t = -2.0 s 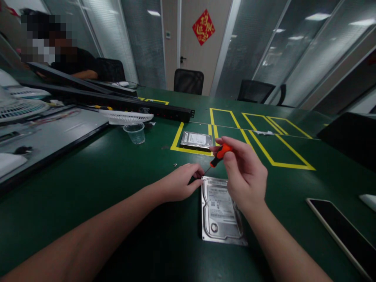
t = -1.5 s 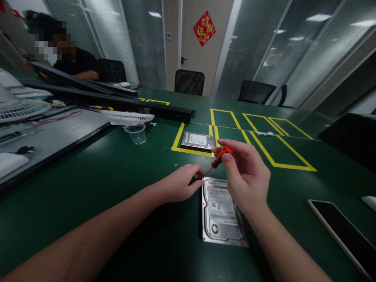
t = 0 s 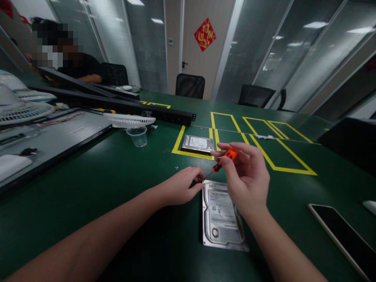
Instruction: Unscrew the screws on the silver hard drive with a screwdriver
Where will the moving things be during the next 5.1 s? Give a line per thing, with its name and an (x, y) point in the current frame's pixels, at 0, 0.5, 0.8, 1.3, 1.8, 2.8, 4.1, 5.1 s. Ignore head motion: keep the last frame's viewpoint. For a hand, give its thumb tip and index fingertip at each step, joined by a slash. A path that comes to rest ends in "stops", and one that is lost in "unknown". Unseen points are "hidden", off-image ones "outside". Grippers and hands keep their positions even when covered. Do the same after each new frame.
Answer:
left hand: (204, 186)/(205, 182) (204, 186)/(205, 182) (204, 185)/(205, 182) (204, 186)/(205, 182) (204, 186)/(206, 182) (204, 186)/(205, 182) (205, 186)/(206, 182) (231, 250)/(245, 236)

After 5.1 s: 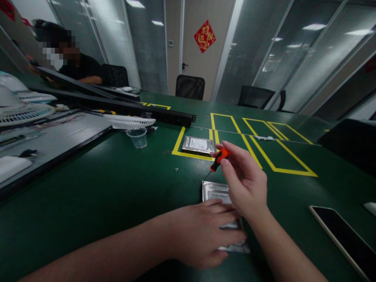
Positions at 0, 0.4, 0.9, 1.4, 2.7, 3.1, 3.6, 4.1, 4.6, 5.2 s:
silver hard drive: (223, 215) (220, 206) (218, 200) (217, 199) (217, 200) (218, 200) (219, 204) stops
left hand: (232, 254)/(246, 239) (228, 242)/(242, 227) (224, 236)/(238, 223) (202, 179)/(201, 166) (205, 184)/(205, 173) (206, 184)/(205, 172) (207, 188)/(206, 173) stops

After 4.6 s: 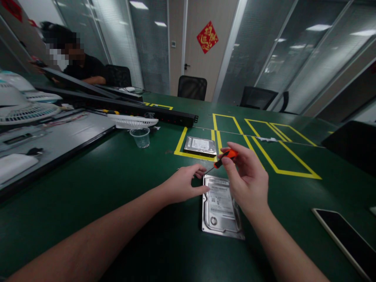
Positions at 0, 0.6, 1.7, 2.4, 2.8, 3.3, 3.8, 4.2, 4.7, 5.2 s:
right hand: (224, 160)/(227, 144) (226, 160)/(229, 141) (230, 159)/(228, 142) (226, 160)/(231, 145) (225, 160)/(230, 147) (227, 159)/(232, 147) (230, 159)/(231, 147) (230, 160)/(232, 146) (233, 158)/(232, 146) (234, 158)/(232, 145)

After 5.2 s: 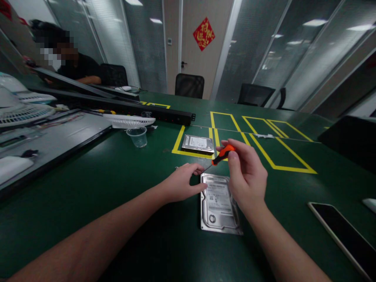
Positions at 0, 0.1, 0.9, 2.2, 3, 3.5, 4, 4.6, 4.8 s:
right hand: (230, 155)/(228, 142) (225, 156)/(229, 144) (223, 159)/(225, 141) (227, 157)/(225, 141) (226, 156)/(228, 144) (225, 157)/(225, 141) (222, 159)/(223, 144) (222, 158)/(224, 147) (228, 158)/(225, 141)

